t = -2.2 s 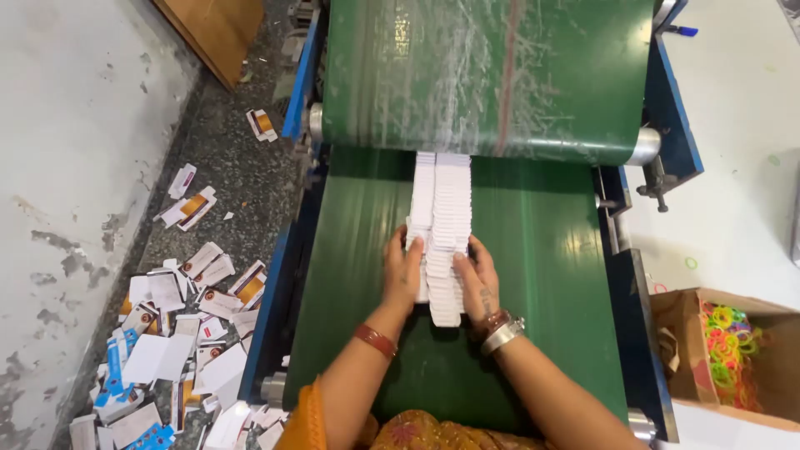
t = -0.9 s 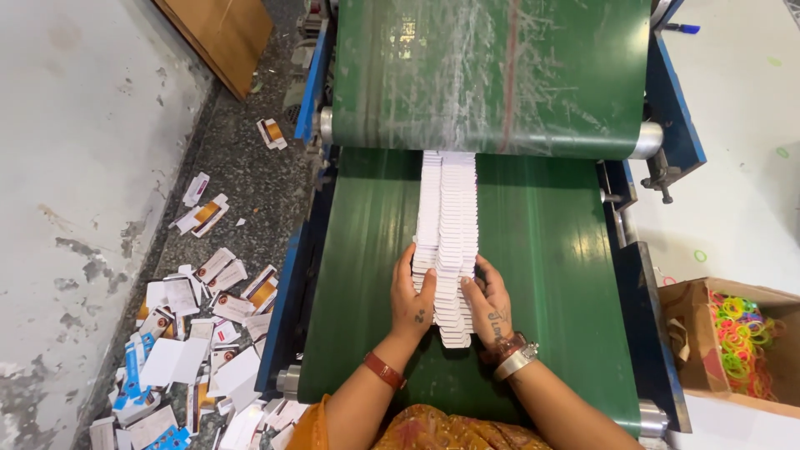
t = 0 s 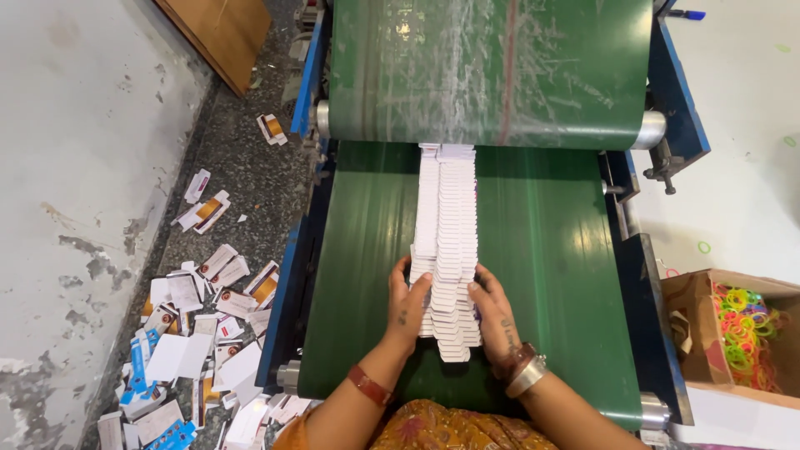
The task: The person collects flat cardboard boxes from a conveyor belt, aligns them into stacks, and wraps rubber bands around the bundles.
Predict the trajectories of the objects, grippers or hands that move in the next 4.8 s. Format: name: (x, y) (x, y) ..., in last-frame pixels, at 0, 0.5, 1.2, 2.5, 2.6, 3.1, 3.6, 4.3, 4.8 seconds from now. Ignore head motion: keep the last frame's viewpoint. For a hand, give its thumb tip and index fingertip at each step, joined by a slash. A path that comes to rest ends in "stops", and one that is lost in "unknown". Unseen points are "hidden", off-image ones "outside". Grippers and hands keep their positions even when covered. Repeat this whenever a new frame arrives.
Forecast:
stack of flat white and pink cartons: (446, 252) (452, 229) (456, 271) (448, 255) (448, 256) (442, 267) (471, 299) (494, 303) (412, 262)
left hand: (427, 275)/(410, 255) (430, 168)/(446, 178) (442, 225)/(428, 227) (444, 283)/(468, 207) (439, 283)/(463, 210) (422, 293)/(440, 230) (444, 325)/(464, 317) (462, 365)/(438, 282) (398, 294)/(416, 264)
right hand: (470, 286)/(474, 265) (495, 165)/(451, 177) (479, 227)/(475, 218) (569, 316)/(610, 253) (582, 302)/(631, 244) (506, 300)/(527, 237) (593, 325)/(539, 290) (649, 373)/(574, 268) (502, 375)/(490, 346)

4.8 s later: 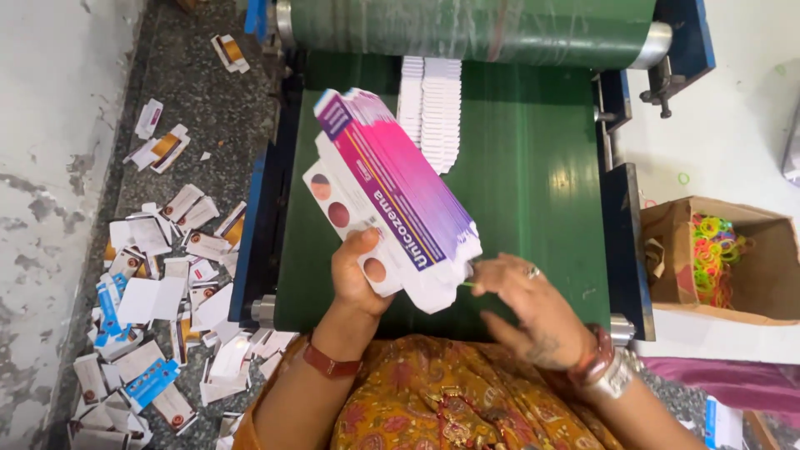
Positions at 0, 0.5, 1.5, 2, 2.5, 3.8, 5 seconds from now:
stack of flat white and pink cartons: (391, 200) (431, 227) (426, 242) (598, 297) outside hidden hidden
left hand: (376, 234)/(395, 203) (429, 268)/(426, 183) (338, 227)/(350, 167) (390, 247)/(408, 181) (382, 248)/(371, 222) (382, 269)/(382, 253) (436, 283)/(426, 247)
right hand: (482, 314)/(471, 286) (501, 272)/(528, 199) (454, 284)/(476, 184) (591, 359)/(630, 292) outside (742, 266)/(750, 261) (465, 286)/(446, 263)

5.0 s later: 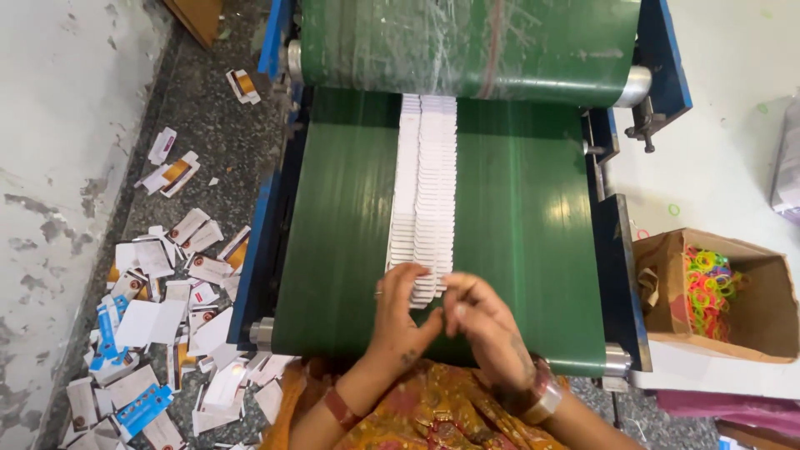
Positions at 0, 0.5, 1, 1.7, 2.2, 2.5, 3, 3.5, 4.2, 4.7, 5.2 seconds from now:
stack of flat white and pink cartons: (424, 194) (430, 193) (437, 138) (428, 192) (426, 205) (431, 196) (436, 183) (425, 178) (437, 174) (440, 203) (452, 297)
left hand: (432, 308)/(422, 272) (412, 224)/(408, 208) (419, 196)/(398, 172) (415, 215)/(395, 191) (414, 222)/(396, 198) (414, 223)/(396, 198) (416, 227)/(397, 203) (402, 194)/(394, 185) (424, 101)/(438, 115) (422, 156)/(415, 160) (438, 275)/(420, 242)
right hand: (459, 311)/(441, 288) (436, 235)/(447, 215) (446, 198)/(458, 175) (441, 215)/(453, 195) (440, 222)/(454, 202) (441, 224)/(453, 204) (442, 230)/(456, 208) (450, 188)/(430, 189) (455, 101)/(440, 110) (457, 152)/(444, 159) (465, 267)/(441, 263)

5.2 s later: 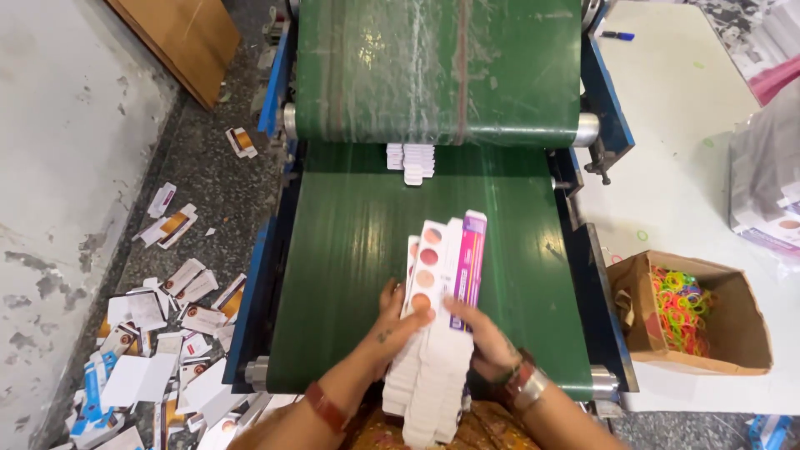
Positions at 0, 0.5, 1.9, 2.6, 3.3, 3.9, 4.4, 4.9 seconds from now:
stack of flat white and pink cartons: (438, 325) (446, 268) (405, 270) (438, 316) (414, 274) (324, 257) (301, 296) (366, 278)
left hand: (428, 308)/(410, 278) (435, 318)/(398, 225) (394, 295)/(402, 234) (393, 329)/(431, 320) (411, 317)/(389, 262) (321, 321)/(311, 265) (335, 321)/(362, 294) (382, 319)/(422, 299)
right hand: (453, 299)/(431, 297) (467, 251)/(408, 262) (416, 302)/(435, 239) (475, 297)/(452, 302) outside/(412, 353) (696, 281)/(700, 279) (652, 305)/(663, 306) (601, 253)/(600, 244)

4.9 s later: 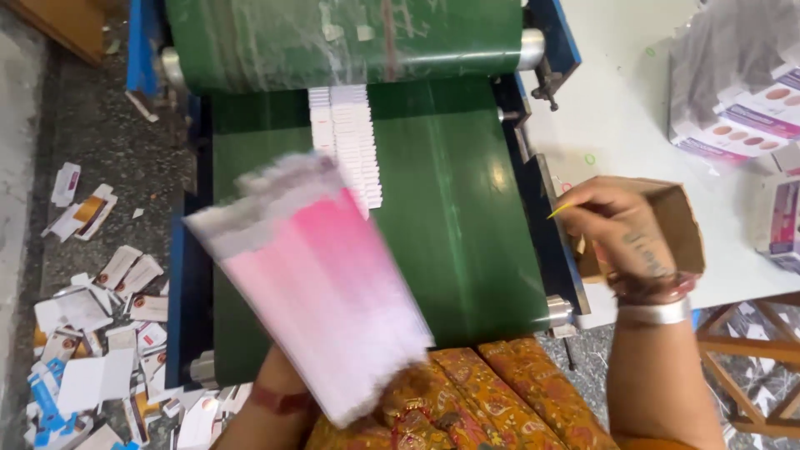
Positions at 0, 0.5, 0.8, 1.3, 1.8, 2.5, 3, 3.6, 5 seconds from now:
stack of flat white and pink cartons: (315, 285) (390, 331) (377, 307) (359, 281) (314, 275) (351, 343) (373, 339) (511, 354) hidden
green rubber band: hidden hidden hidden hidden hidden (270, 294) (407, 266) stops
yellow rubber band: (559, 210) (505, 246) (479, 263) (378, 346) hidden hidden hidden hidden hidden
left hand: (340, 327)/(382, 297) (328, 360)/(380, 312) (353, 358)/(369, 285) (352, 322)/(348, 263) (290, 314)/(302, 260) (313, 359)/(238, 277) (310, 375)/(295, 279) (369, 376)/(339, 320) outside
right hand: (565, 219)/(564, 209) (426, 302)/(421, 281) (529, 246)/(521, 250) (427, 424)/(384, 371) (454, 323)/(435, 296) (469, 334)/(499, 238) (417, 372)/(425, 266) (531, 419)/(563, 340) (623, 255)/(631, 246)

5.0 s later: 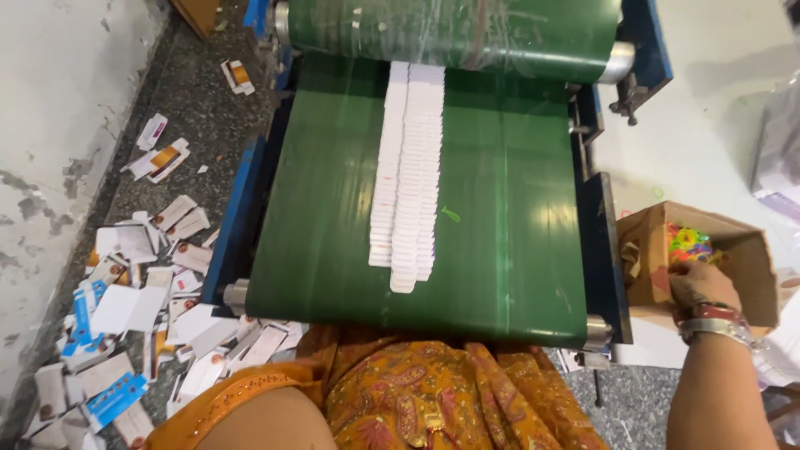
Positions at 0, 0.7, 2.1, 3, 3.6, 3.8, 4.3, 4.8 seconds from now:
stack of flat white and pink cartons: (408, 172) (408, 172) (408, 172) (411, 206) (427, 191) (427, 200) (427, 236) (479, 255)
left hand: (286, 339)/(268, 291) (418, 351)/(407, 306) (435, 326)/(435, 319) (359, 304)/(355, 283) (396, 97)/(399, 119) (405, 110)/(394, 123) (392, 168)/(404, 164) (404, 300)/(372, 192)
right hand: (660, 272)/(670, 266) (709, 268)/(716, 265) (466, 328)/(467, 321) (443, 321)/(459, 286) (454, 105)/(421, 110) (443, 117)/(426, 125) (446, 212)/(443, 204) (459, 309)/(460, 262)

